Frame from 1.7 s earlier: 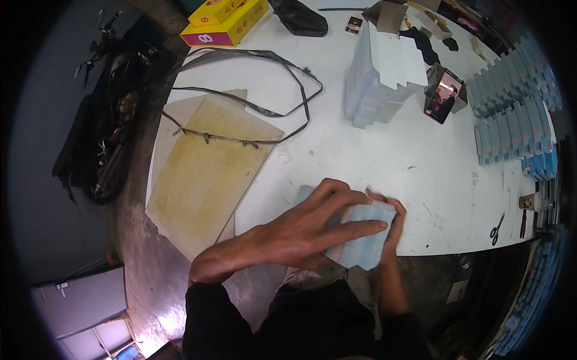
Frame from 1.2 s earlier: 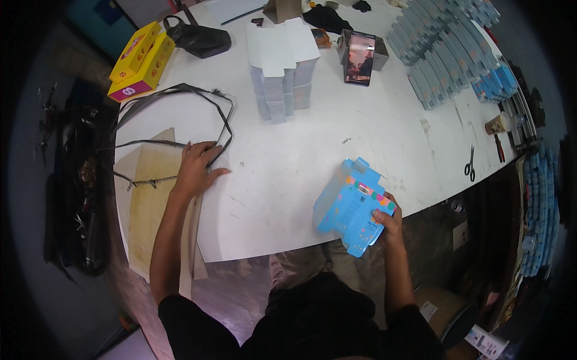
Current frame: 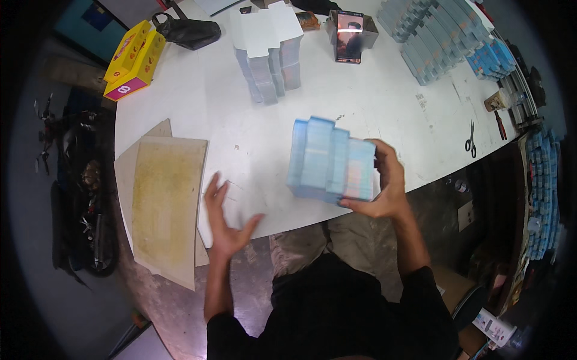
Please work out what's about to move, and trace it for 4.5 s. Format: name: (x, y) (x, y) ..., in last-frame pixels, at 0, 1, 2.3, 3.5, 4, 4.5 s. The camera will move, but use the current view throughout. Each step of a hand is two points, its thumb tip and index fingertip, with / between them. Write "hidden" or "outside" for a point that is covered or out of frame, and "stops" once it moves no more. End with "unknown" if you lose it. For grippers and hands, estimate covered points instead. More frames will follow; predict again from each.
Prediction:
stack of blue and white carton blanks: (331, 164) (330, 190) (304, 181) (307, 172) (304, 185) (308, 212)
left hand: (256, 215)/(222, 181) (319, 218)/(331, 209) (309, 213)/(280, 178) (306, 198)/(281, 166) (296, 180)/(285, 179) (274, 191)/(248, 191)
right hand: (341, 201)/(362, 141) (359, 177)/(337, 175) (330, 204)/(335, 143) (332, 194)/(332, 144) (321, 207)/(328, 178) (319, 215)/(315, 200)

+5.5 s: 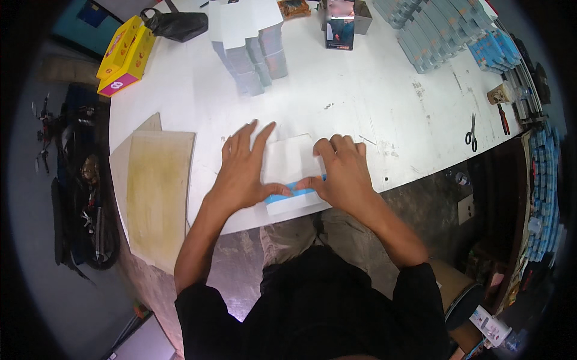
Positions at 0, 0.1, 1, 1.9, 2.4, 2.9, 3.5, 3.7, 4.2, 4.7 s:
blue and white carton blank: (292, 168) (290, 171) (384, 151) hidden hidden hidden hidden hidden hidden hidden
blue and white carton blank: hidden hidden (301, 176) (347, 157) (385, 151) (385, 151) hidden hidden hidden hidden
blue and white carton blank: hidden hidden hidden hidden (306, 175) (295, 167) (371, 152) (382, 149) stops
left hand: (285, 195)/(276, 130) (286, 198)/(277, 134) (288, 212)/(274, 187) (299, 217)/(280, 155) (291, 210)/(277, 184) (284, 199)/(284, 141) (299, 219)/(281, 171) (290, 217)/(274, 182) (288, 212)/(274, 185) (285, 205)/(277, 169)
right hand: (302, 183)/(314, 156) (303, 188)/(306, 169) (310, 212)/(308, 202) (353, 187)/(343, 174) (316, 207)/(313, 195) (306, 186)/(312, 166) (366, 186)/(364, 173) (375, 182)/(375, 171) (311, 213)/(303, 199) (306, 198)/(309, 183)

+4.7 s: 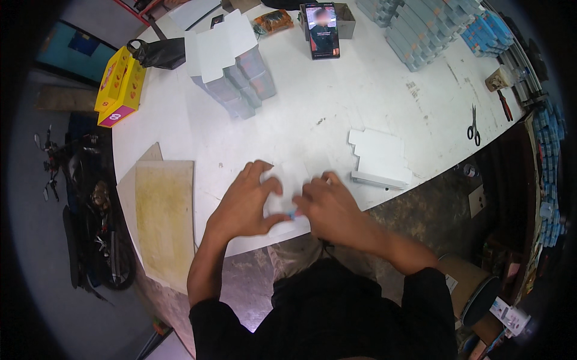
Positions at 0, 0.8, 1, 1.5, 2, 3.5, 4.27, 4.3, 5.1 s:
blue and white carton blank: (290, 189) (380, 156) (378, 158) (378, 158) (378, 158) hidden hidden hidden hidden
blue and white carton blank: hidden hidden hidden (294, 192) (285, 189) (379, 158) hidden hidden hidden
blue and white carton blank: hidden hidden hidden hidden hidden (285, 189) (379, 160) stops
blue and white carton blank: hidden hidden hidden hidden hidden hidden (296, 199) (295, 199) (291, 186)
left hand: (285, 223)/(273, 189) (295, 236)/(277, 204) (289, 229)/(275, 204) (288, 230)/(278, 199) (285, 216)/(265, 148) (281, 213)/(264, 146) (290, 231)/(273, 209) (290, 232)/(273, 209) (291, 230)/(273, 165)
right hand: (305, 214)/(306, 200) (388, 188)/(383, 175) (355, 206)/(350, 193) (310, 226)/(309, 219) (300, 201)/(297, 183) (300, 203)/(304, 181) (308, 230)/(304, 220) (309, 230)/(304, 221) (318, 218)/(307, 209)

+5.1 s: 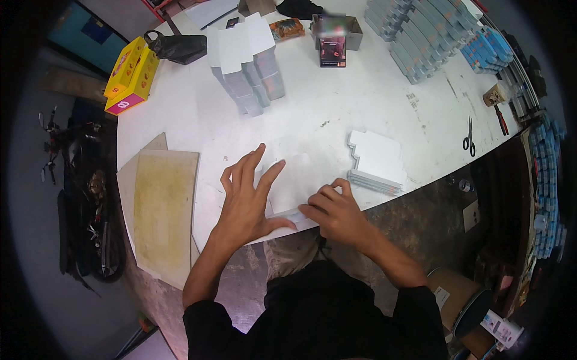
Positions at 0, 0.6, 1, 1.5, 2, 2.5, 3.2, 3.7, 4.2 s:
blue and white carton blank: (293, 183) (378, 157) (378, 157) (378, 157) hidden hidden hidden hidden hidden
blue and white carton blank: hidden (298, 189) (291, 185) (288, 185) (377, 156) (376, 155) (376, 155) (376, 155) hidden
blue and white carton blank: hidden hidden hidden hidden hidden (297, 190) (289, 187) (304, 179) (379, 155)
left hand: (291, 225)/(278, 160) (289, 224)/(275, 199) (283, 214)/(278, 186) (284, 210)/(279, 159) (290, 227)/(274, 200) (288, 226)/(275, 201) (282, 215)/(280, 177) (292, 221)/(281, 162) (289, 222)/(281, 192)
right hand: (317, 216)/(307, 206) (319, 219)/(313, 206) (305, 203)/(308, 195) (306, 204)/(301, 189) (376, 195)/(372, 181) (310, 223)/(304, 210) (302, 206)/(306, 191) (330, 212)/(316, 198) (323, 217)/(317, 202)

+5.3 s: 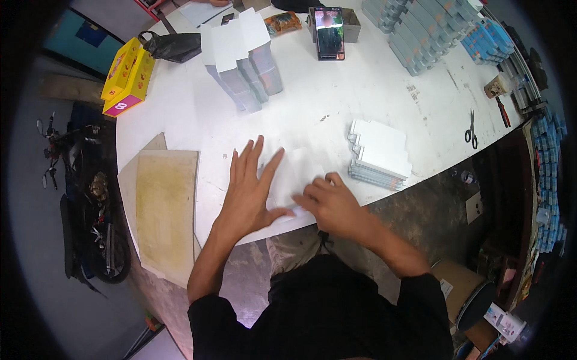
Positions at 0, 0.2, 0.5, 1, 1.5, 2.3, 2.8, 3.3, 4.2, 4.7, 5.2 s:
blue and white carton blank: (293, 180) (360, 158) (380, 149) (380, 149) (380, 149) hidden hidden hidden hidden hidden hidden
blue and white carton blank: hidden hidden hidden (297, 186) (291, 185) (380, 143) (383, 147) (383, 147) hidden hidden hidden
blue and white carton blank: hidden hidden hidden hidden hidden hidden (297, 188) (290, 180) (384, 145) stops
blue and white carton blank: hidden hidden hidden hidden hidden hidden hidden hidden (301, 187) (291, 180) (305, 185)
left hand: (289, 215)/(279, 149) (299, 224)/(279, 176) (293, 218)/(279, 191) (288, 219)/(282, 191) (284, 205)/(274, 144) (293, 223)/(278, 191) (289, 222)/(284, 189) (284, 208)/(266, 139) (295, 218)/(283, 189) (288, 208)/(283, 157) (293, 227)/(265, 148)
right hand: (310, 206)/(297, 189) (367, 193)/(358, 178) (363, 191)/(362, 176) (308, 218)/(308, 207) (301, 197)/(312, 164) (377, 184)/(375, 169) (310, 219)/(309, 210) (300, 191)/(311, 166) (319, 213)/(311, 201) (306, 197)/(310, 172) (337, 214)/(322, 199)

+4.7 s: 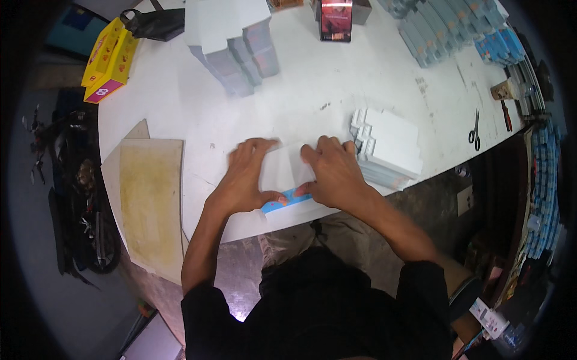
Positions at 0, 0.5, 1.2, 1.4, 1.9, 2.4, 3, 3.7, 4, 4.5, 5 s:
blue and white carton blank: (285, 175) (302, 184) (387, 142) (387, 142) (387, 142) hidden hidden hidden hidden hidden hidden
blue and white carton blank: hidden hidden (295, 185) (296, 186) (289, 178) (385, 134) (388, 140) hidden hidden hidden hidden
blue and white carton blank: hidden hidden hidden hidden hidden hidden (286, 182) (380, 151) (391, 140) stops
blue and white carton blank: hidden hidden hidden hidden hidden hidden hidden hidden hidden (295, 182) (283, 175)
left hand: (281, 204)/(277, 149) (287, 229)/(258, 143) (287, 216)/(280, 186) (287, 212)/(281, 180) (290, 209)/(272, 137) (284, 219)/(268, 196) (275, 208)/(275, 168) (285, 217)/(259, 168) (281, 192)/(273, 177) (284, 215)/(278, 187) (279, 203)/(260, 133)
right hand: (301, 194)/(307, 166) (334, 215)/(319, 200) (314, 214)/(307, 204) (315, 209)/(312, 198) (307, 199)/(299, 185) (377, 180)/(374, 165) (299, 200)/(302, 185) (382, 194)/(377, 184) (371, 190)/(372, 173) (310, 213)/(306, 199) (303, 193)/(297, 178)

